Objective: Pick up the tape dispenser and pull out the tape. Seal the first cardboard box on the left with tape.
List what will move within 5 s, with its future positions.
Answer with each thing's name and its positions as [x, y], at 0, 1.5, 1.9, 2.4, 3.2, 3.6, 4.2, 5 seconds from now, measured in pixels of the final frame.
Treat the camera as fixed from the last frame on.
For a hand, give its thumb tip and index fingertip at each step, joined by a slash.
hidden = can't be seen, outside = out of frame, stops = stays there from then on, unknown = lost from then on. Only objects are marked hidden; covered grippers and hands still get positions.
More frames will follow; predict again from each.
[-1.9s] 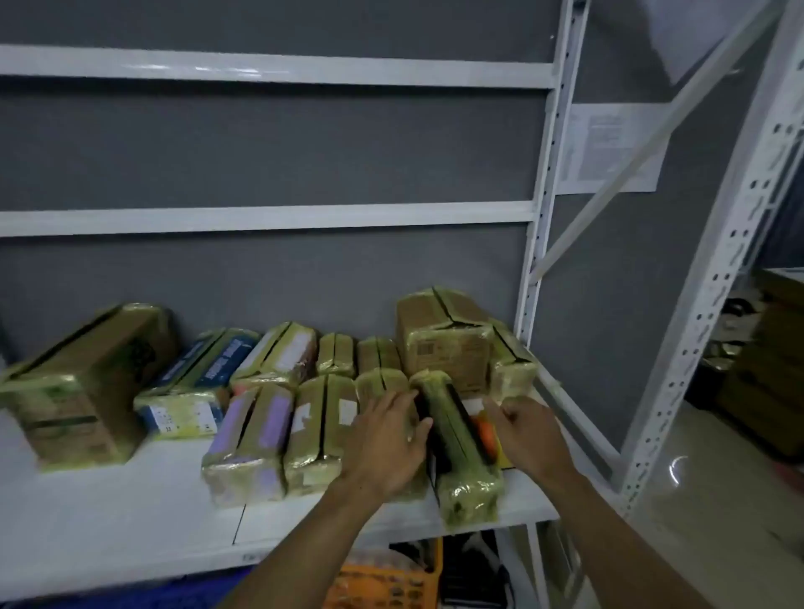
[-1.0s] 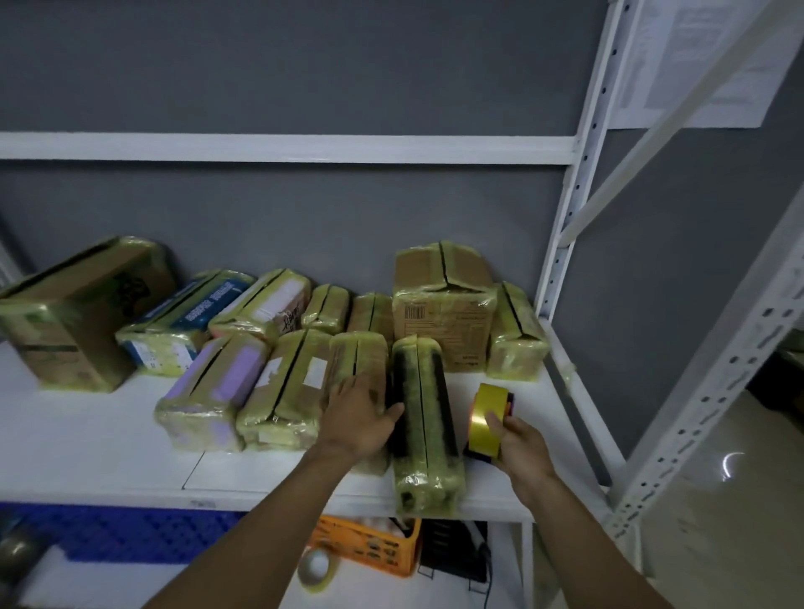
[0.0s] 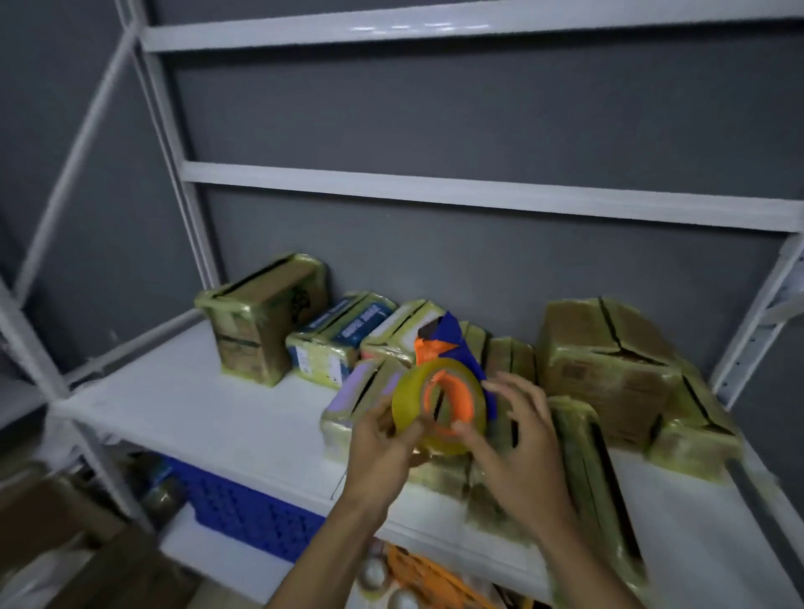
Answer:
blue and orange tape dispenser: [443, 387] [274, 268] [234, 257] [182, 253] [169, 269] [162, 270] [170, 271] [152, 266]
large brown cardboard box with panda logo: [264, 316] [248, 306] [224, 315] [188, 321] [188, 335] stops
left hand: [436, 412]/[429, 394] [250, 322]/[238, 289] [192, 320]/[202, 287] [150, 315]/[171, 277] [126, 301]/[144, 291] [111, 271]/[128, 271] [134, 260]/[140, 259] [125, 261]/[121, 264]
right hand: [458, 420]/[477, 387] [269, 259]/[278, 271] [228, 247]/[240, 257] [180, 230]/[195, 249] [166, 245]/[178, 266] [154, 245]/[175, 267] [159, 246]/[187, 277] [141, 243]/[162, 263]

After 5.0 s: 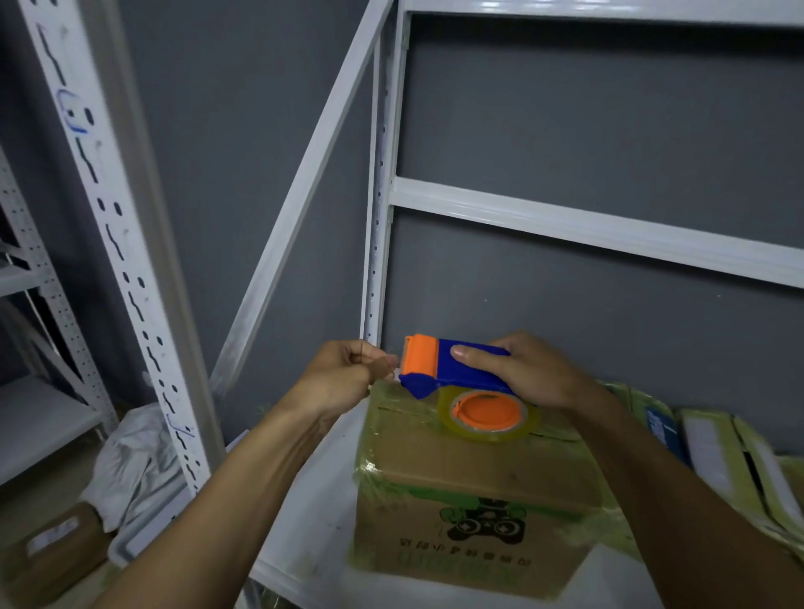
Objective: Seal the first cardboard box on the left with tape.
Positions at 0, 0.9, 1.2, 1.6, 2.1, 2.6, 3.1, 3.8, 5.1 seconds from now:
blue and orange tape dispenser: [475, 389] [471, 398] [470, 395] [465, 400] [462, 399] [434, 390] [430, 387] [459, 393] [479, 404]
large brown cardboard box with panda logo: [477, 490] [477, 490] [477, 490] [477, 490] [477, 490] [447, 484] [442, 486] [449, 485] [448, 489]
left hand: [394, 360]/[392, 367] [316, 403]/[317, 410] [333, 409]/[329, 419] [365, 433]/[359, 441] [359, 403]/[373, 416] [354, 389]/[358, 366] [352, 401]/[364, 372] [352, 402]/[365, 381] [371, 404]/[384, 381]
right hand: [455, 344]/[487, 383] [423, 365]/[474, 379] [418, 371]/[470, 376] [414, 375]/[471, 379] [431, 338]/[462, 364] [434, 384]/[429, 347] [430, 362]/[420, 347] [457, 362]/[445, 351] [477, 369]/[470, 357]

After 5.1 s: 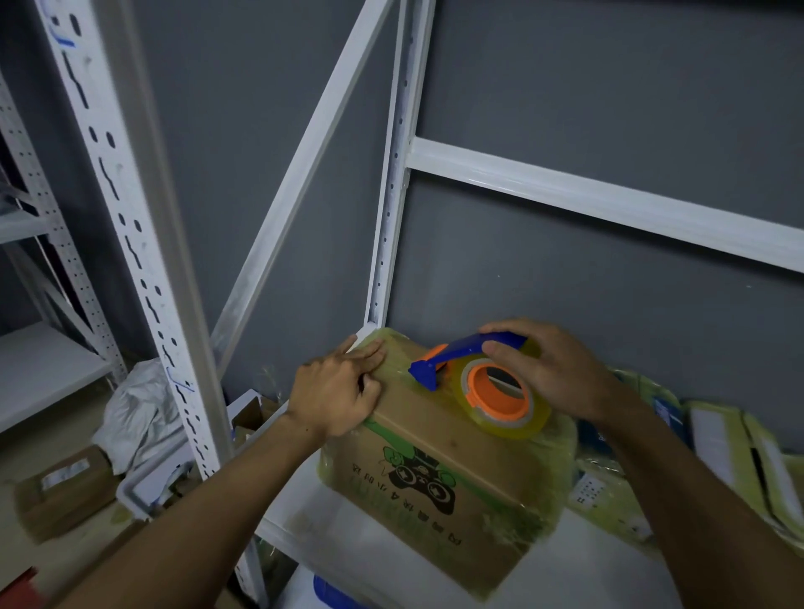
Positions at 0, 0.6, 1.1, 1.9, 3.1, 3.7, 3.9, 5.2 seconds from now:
blue and orange tape dispenser: [485, 380] [465, 389] [467, 391] [489, 405] [497, 414] [485, 404] [488, 403] [525, 432]
large brown cardboard box with panda logo: [446, 462] [436, 456] [436, 457] [433, 457] [430, 450] [425, 438] [424, 438] [430, 430]
left hand: [373, 373]/[388, 351] [373, 371]/[397, 341] [382, 375]/[405, 355] [377, 370]/[402, 353] [389, 373]/[413, 355] [404, 388]/[430, 366] [407, 381]/[431, 363] [430, 393]/[459, 375]
right hand: [486, 345]/[480, 332] [462, 350]/[459, 336] [464, 350]/[472, 333] [483, 365]/[487, 342] [492, 377]/[498, 351] [478, 362]/[489, 344] [481, 362]/[492, 342] [516, 387]/[526, 366]

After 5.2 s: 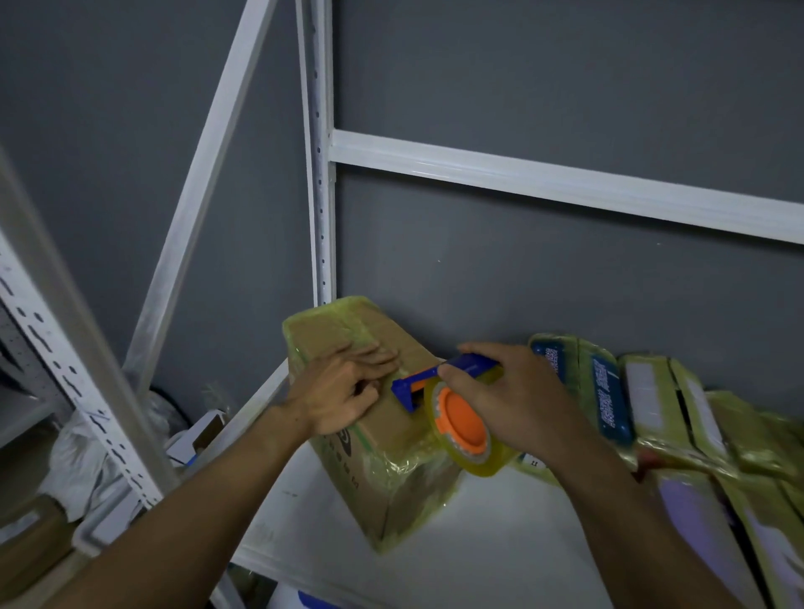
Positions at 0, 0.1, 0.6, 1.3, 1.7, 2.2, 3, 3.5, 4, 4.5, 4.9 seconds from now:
blue and orange tape dispenser: [457, 408] [456, 409] [478, 415] [473, 432] [464, 408] [490, 435] [493, 451] [507, 486] [491, 489] [530, 538] [530, 570]
large brown cardboard box with panda logo: [374, 421] [374, 421] [378, 420] [374, 420] [376, 395] [381, 395] [385, 397] [390, 397] [386, 401] [391, 401] [394, 404]
left hand: [371, 385]/[401, 362] [369, 384]/[400, 362] [370, 376]/[398, 359] [382, 402]/[412, 378] [380, 373]/[409, 358] [383, 372]/[409, 359] [400, 393]/[439, 373] [411, 393]/[440, 374] [418, 401]/[450, 379] [426, 403]/[450, 382] [455, 420]/[453, 385]
right hand: [443, 366]/[456, 345] [441, 367]/[455, 344] [465, 374]/[478, 346] [464, 400]/[476, 367] [457, 377]/[473, 348] [484, 404]/[501, 379] [489, 426]/[503, 387] [499, 478]/[516, 440] [473, 479]/[484, 446] [513, 521]/[526, 486] [514, 556]/[523, 503]

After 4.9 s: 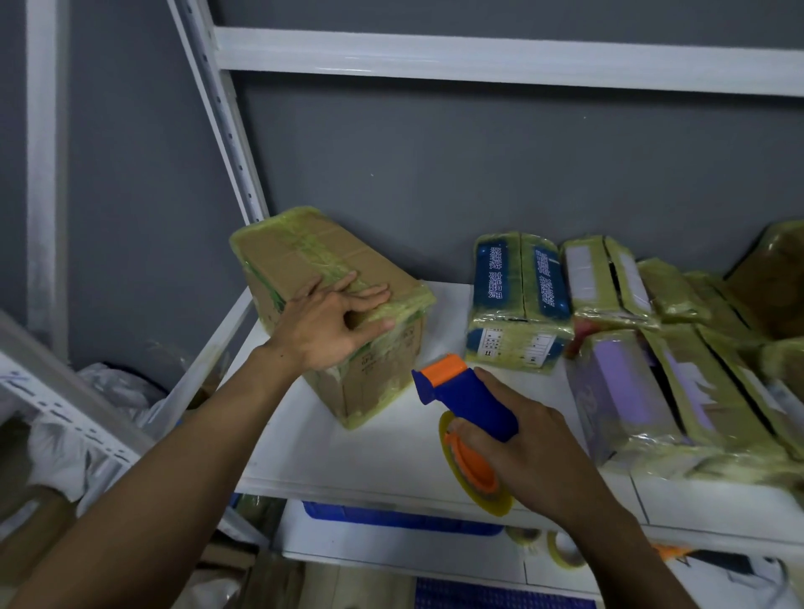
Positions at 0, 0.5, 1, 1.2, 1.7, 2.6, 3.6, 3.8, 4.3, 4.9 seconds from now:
blue and orange tape dispenser: [470, 427] [431, 401] [427, 387] [425, 381] [434, 404] [435, 370] [396, 367] [401, 361] [407, 352] [376, 327]
large brown cardboard box with panda logo: [332, 314] [332, 315] [330, 316] [332, 318] [333, 317] [373, 303] stops
left hand: [393, 317]/[392, 289] [397, 326]/[388, 284] [399, 324]/[388, 287] [395, 324]/[389, 287] [396, 329]/[386, 280] [353, 324]/[362, 315] [327, 325]/[334, 334] [313, 317]/[317, 325] [294, 319]/[302, 326] [263, 323]/[261, 337]
right hand: [455, 419]/[461, 375] [417, 391]/[427, 351] [412, 375]/[418, 364] [407, 372]/[416, 347] [419, 392]/[432, 383] [429, 411]/[438, 339] [392, 412]/[394, 324] [403, 406]/[399, 319] [414, 397]/[399, 316] [376, 362]/[368, 311]

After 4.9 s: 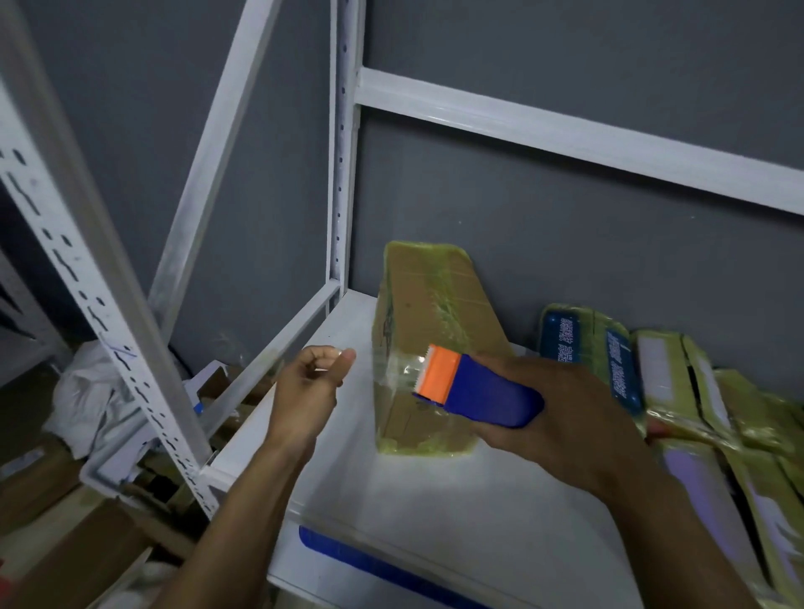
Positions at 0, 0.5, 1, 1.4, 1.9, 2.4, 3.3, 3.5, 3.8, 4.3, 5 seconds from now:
blue and orange tape dispenser: [477, 389] [461, 370] [458, 371] [462, 374] [466, 377] [488, 378] [488, 381] [487, 382] [503, 382] [505, 378] [514, 381]
left hand: [349, 350]/[342, 362] [365, 363]/[369, 369] [374, 368]/[370, 356] [391, 386]/[395, 355] [406, 386]/[410, 345] [407, 381]/[408, 352] [422, 378]/[432, 352] [428, 383]/[430, 361] [422, 375]/[420, 360] [426, 378]/[441, 361] [435, 372]/[436, 361]
right hand: [473, 426]/[471, 370] [463, 392]/[456, 348] [458, 396]/[451, 336] [457, 401]/[452, 347] [462, 409]/[459, 361] [490, 412]/[499, 395] [480, 406]/[479, 342] [482, 407]/[476, 348] [497, 411]/[493, 359] [499, 406]/[495, 340] [509, 412]/[506, 343]

